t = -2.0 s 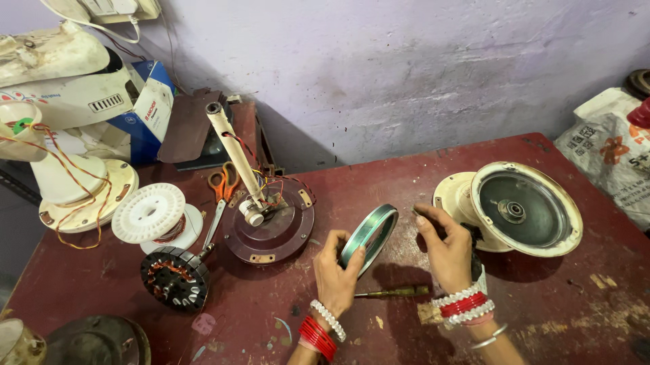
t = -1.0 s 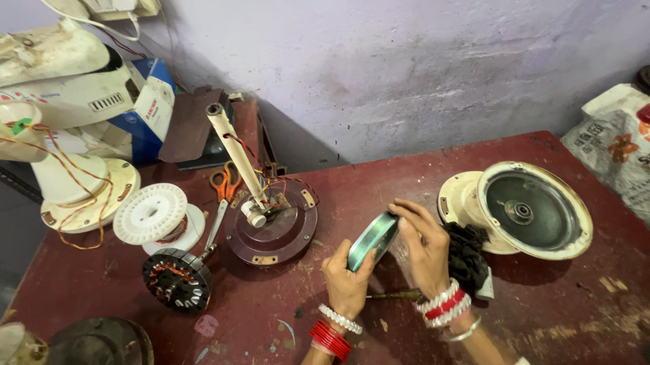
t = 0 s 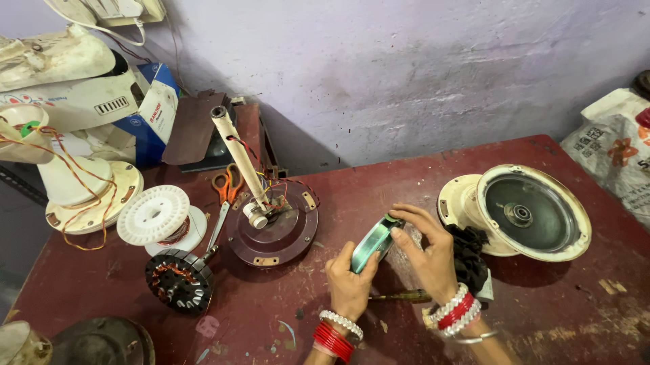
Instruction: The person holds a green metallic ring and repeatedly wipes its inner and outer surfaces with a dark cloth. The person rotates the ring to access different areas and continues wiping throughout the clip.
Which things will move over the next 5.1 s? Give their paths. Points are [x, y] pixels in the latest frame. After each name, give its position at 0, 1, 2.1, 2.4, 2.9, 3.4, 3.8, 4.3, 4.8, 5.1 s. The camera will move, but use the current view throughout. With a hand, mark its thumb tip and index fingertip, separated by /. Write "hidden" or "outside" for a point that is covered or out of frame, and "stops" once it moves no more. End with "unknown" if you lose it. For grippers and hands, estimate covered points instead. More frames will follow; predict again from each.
green metallic ring: [376, 243] [381, 237] [383, 238] [375, 243] [381, 237] [382, 235] [379, 236] [376, 238] [379, 229] [383, 237]
left hand: [375, 252]/[360, 263] [381, 241]/[368, 240] [377, 244]/[365, 248] [375, 243]/[365, 245] [376, 242]/[364, 247] [375, 240]/[365, 242] [376, 241]/[365, 241] [375, 241]/[365, 239] [376, 245]/[364, 236] [377, 243]/[367, 244]
right hand: [399, 229]/[396, 212] [410, 236]/[392, 211] [407, 218]/[397, 207] [389, 225]/[379, 221] [398, 214]/[390, 208] [402, 215]/[391, 208] [399, 215]/[389, 209] [394, 231]/[383, 224] [387, 238]/[377, 235] [403, 215]/[395, 207]

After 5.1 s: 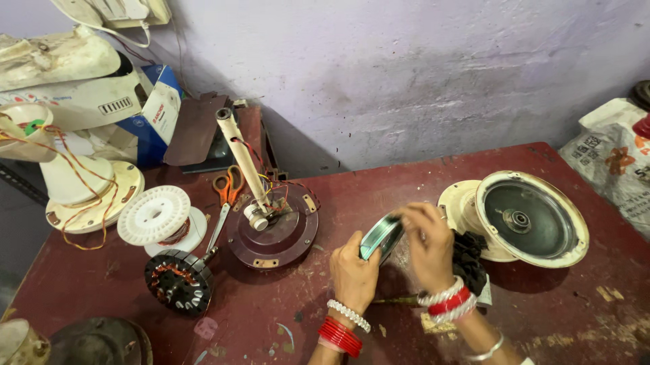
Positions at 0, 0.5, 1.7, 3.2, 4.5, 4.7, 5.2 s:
left hand: [376, 246]/[366, 246] [376, 245]/[363, 245] [370, 233]/[353, 240] [357, 223]/[349, 233] [360, 232]/[354, 234] stops
right hand: [402, 218]/[394, 209] [400, 221]/[392, 215] [397, 222]/[386, 212] [386, 231]/[373, 221] [407, 210]/[400, 204] [398, 219]/[391, 211] [406, 219]/[398, 207]

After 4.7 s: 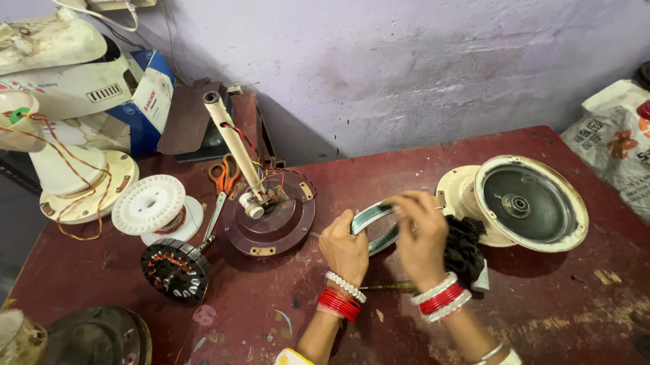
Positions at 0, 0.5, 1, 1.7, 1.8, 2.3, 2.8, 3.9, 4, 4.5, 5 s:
small dark abrasive cloth scrap: [389, 204] [399, 202] [412, 203] hidden hidden hidden [396, 204] [417, 204] [408, 203] [415, 208] [413, 203]
left hand: [359, 218]/[353, 224] [361, 222]/[355, 224] [359, 221]/[354, 224] [360, 221]/[353, 224] [361, 220]/[353, 226] [359, 221]/[352, 225] [358, 220]/[352, 225] [359, 224]/[354, 225] [357, 223]/[353, 225] [355, 223]/[348, 231] [369, 233]/[354, 222]
right hand: [398, 207]/[391, 199] [406, 207]/[397, 196] [416, 202]/[411, 196] [389, 214]/[382, 204] [384, 223]/[374, 212] [386, 215]/[380, 207] [405, 205]/[400, 199] [422, 203]/[418, 197] [412, 202]/[408, 195] [422, 209]/[414, 204] [418, 205]/[415, 202]

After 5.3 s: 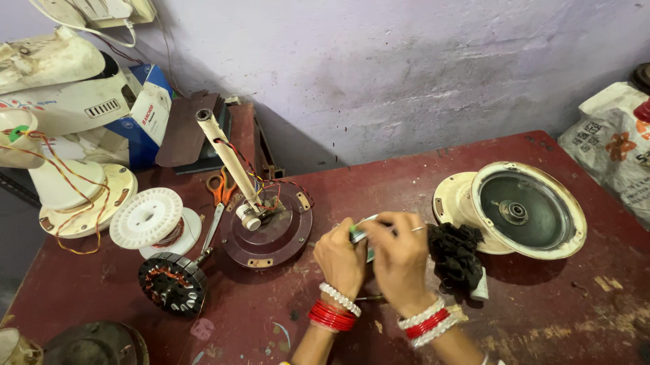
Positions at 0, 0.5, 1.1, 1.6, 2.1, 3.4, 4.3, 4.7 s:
small dark abrasive cloth scrap: [401, 213] [391, 214] [384, 215] [406, 217] [402, 213] [406, 215] [379, 217] [407, 220]
right hand: [376, 230]/[369, 219] [399, 216]/[397, 208] [395, 217]/[389, 208] [414, 217]/[414, 208] [406, 216]/[403, 209] [411, 216]/[409, 209] [390, 221]/[382, 210] [412, 223]/[412, 214]

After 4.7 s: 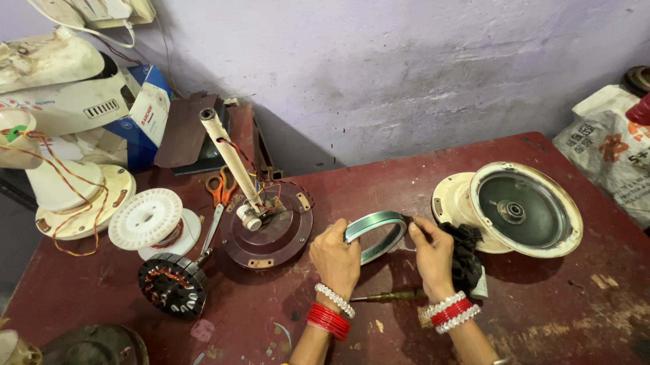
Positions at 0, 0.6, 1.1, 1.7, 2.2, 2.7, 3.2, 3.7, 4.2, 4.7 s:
small dark abrasive cloth scrap: [407, 219] [403, 215] [392, 216] [378, 216] [405, 214] [398, 212] [375, 215] [382, 214] [389, 212] [407, 218]
right hand: [412, 223]/[412, 214] [408, 219]/[405, 210] [377, 225]/[370, 216] [387, 220]/[383, 211] [409, 220]/[406, 210] [406, 216]/[399, 207] [387, 221]/[379, 210] [380, 223]/[374, 216] [394, 216]/[388, 209] [412, 218]/[408, 210]

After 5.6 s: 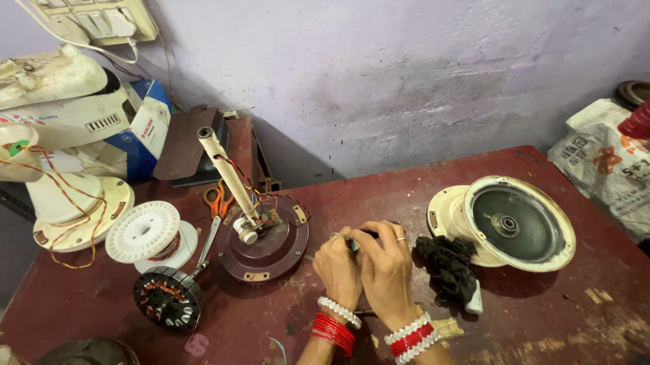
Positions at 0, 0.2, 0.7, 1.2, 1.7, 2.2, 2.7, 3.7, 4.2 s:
green metallic ring: [354, 245] [372, 245] [365, 248] [360, 251] [371, 248] [369, 248] [363, 249] [370, 250] [368, 250]
small dark abrasive cloth scrap: [350, 242] [395, 221] [366, 227] [381, 226] [395, 225] [393, 226] [393, 226] [392, 228] [377, 227]
left hand: [357, 240]/[352, 239] [352, 244]/[345, 243] [346, 243]/[341, 243] stops
right hand: [365, 241]/[357, 231] [398, 225]/[392, 217] [376, 232]/[369, 225] [370, 237]/[365, 229] [399, 228]/[394, 221] [399, 227]/[394, 220] [371, 237]/[366, 229] [397, 228]/[393, 221] [387, 232]/[381, 223]

